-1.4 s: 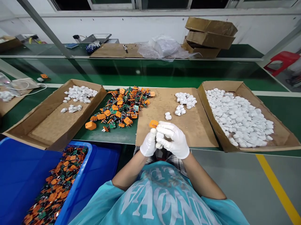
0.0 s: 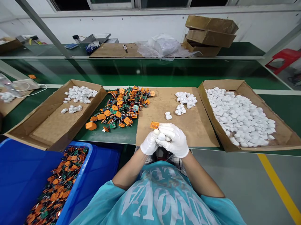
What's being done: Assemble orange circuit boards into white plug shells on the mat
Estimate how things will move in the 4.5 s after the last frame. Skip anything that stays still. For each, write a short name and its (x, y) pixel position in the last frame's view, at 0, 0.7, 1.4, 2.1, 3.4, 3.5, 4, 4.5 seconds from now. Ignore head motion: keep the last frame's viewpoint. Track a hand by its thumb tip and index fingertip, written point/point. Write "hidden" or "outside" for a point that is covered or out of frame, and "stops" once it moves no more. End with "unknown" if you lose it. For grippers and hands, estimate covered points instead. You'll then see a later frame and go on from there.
orange circuit board with white shell: (155, 126) (155, 124) (152, 128) (157, 124) (153, 122) (150, 119) (158, 76) (159, 77)
left hand: (157, 129)/(166, 141) (157, 127)/(161, 141) (164, 131)/(162, 138) (158, 127)/(157, 143) (162, 124)/(163, 134) (162, 125)/(163, 136) (154, 119)/(165, 122) (159, 120)/(161, 118)
right hand: (157, 141)/(157, 132) (157, 139)/(155, 129) (161, 135)/(161, 125) (159, 133)/(162, 130) (161, 130)/(159, 122) (159, 131)/(157, 123) (165, 88)/(163, 88) (167, 91)/(169, 89)

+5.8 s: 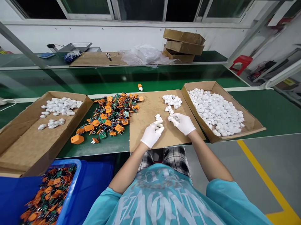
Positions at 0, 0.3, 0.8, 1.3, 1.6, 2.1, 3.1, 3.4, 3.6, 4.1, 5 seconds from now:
orange circuit board with plug pins: hidden hidden hidden hidden hidden (152, 120) (155, 130) (151, 127) (152, 130) (156, 136) (155, 130)
white plug shell: hidden hidden (183, 124) (171, 120) stops
left hand: (162, 128)/(163, 122) (170, 124)/(169, 119) (166, 125)/(169, 119) (147, 115)/(148, 108) (138, 112)/(138, 109) (152, 121)/(151, 117) (156, 129)/(155, 123) (151, 125)/(155, 124) (154, 125)/(158, 126) (154, 130)/(154, 125) (153, 131)/(153, 124)
right hand: (169, 118)/(169, 118) (171, 124)/(168, 120) (183, 118)/(181, 112) (176, 122)/(174, 118) (177, 122)/(176, 120) (176, 123)/(174, 120) (159, 130)/(156, 126) (158, 135)/(153, 133) (158, 129)/(154, 127) (157, 131)/(153, 128) (158, 132)/(155, 127)

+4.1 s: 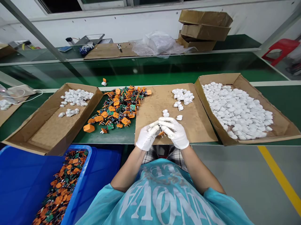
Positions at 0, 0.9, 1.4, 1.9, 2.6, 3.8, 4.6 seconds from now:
orange circuit board with plug pins: (161, 133) (160, 125) (159, 139) (156, 130) (152, 120) (157, 122) (147, 125)
left hand: (160, 126)/(160, 120) (158, 126)/(159, 119) (158, 126)/(163, 131) unknown
right hand: (163, 127)/(158, 123) (164, 128)/(160, 123) (163, 129)/(157, 126) (162, 128)/(160, 122) (156, 131)/(158, 124) (157, 135)/(156, 125) (159, 132)/(156, 126)

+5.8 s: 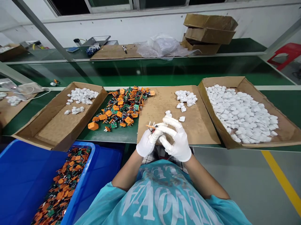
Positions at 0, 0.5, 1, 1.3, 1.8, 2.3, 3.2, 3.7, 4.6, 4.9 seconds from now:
orange circuit board with plug pins: (151, 128) (157, 125) (161, 127) (159, 127) (156, 126) (152, 127) (160, 128) (156, 126) stops
left hand: (162, 130)/(164, 132) (154, 125)/(166, 144) (157, 129)/(158, 143) (160, 132)/(160, 143) (153, 128)/(158, 143) (161, 130)/(165, 132) (161, 131)/(161, 142) (156, 127)/(158, 143) (159, 130)/(166, 141) (156, 128)/(167, 141)
right hand: (161, 136)/(159, 127) (158, 138)/(159, 128) (160, 138)/(164, 132) (163, 131)/(165, 132) (157, 139)/(158, 130) (162, 134)/(161, 128) (159, 136)/(164, 135) (157, 140)/(156, 130) (158, 139)/(157, 130) (158, 140)/(159, 132)

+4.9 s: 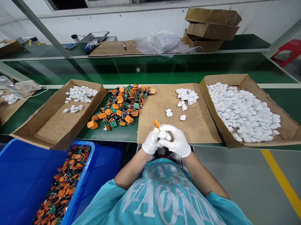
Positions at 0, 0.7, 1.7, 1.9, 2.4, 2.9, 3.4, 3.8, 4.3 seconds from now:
orange circuit board with plug pins: (157, 124) (157, 123) (159, 123) (158, 122) (157, 127) (151, 129) (159, 122) (167, 125) (157, 117)
left hand: (156, 128)/(167, 140) (155, 127)/(165, 143) (156, 128)/(166, 143) (157, 127)/(169, 140) (160, 130)/(164, 144) (162, 128)/(161, 133) (157, 125)/(167, 139) (166, 129)/(164, 140) (161, 119)/(161, 132)
right hand: (158, 139)/(160, 131) (160, 136)/(159, 129) (160, 137)/(160, 128) (160, 137)/(159, 128) (166, 129)/(166, 132) (166, 134)/(162, 127) (160, 136)/(162, 129) (166, 129)/(171, 131) (160, 127)/(157, 121)

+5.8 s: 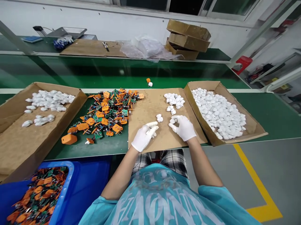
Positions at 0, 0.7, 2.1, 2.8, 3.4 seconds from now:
white plug shell: (173, 121) (165, 133) hidden hidden hidden
left hand: (157, 127)/(156, 124) (165, 132)/(163, 137) (155, 124)/(153, 127) (147, 126)/(155, 141) (120, 127)/(114, 124)
right hand: (171, 124)/(172, 120) (166, 134)/(164, 129) (158, 128)/(153, 121) (151, 136)/(144, 131) (157, 131)/(153, 128)

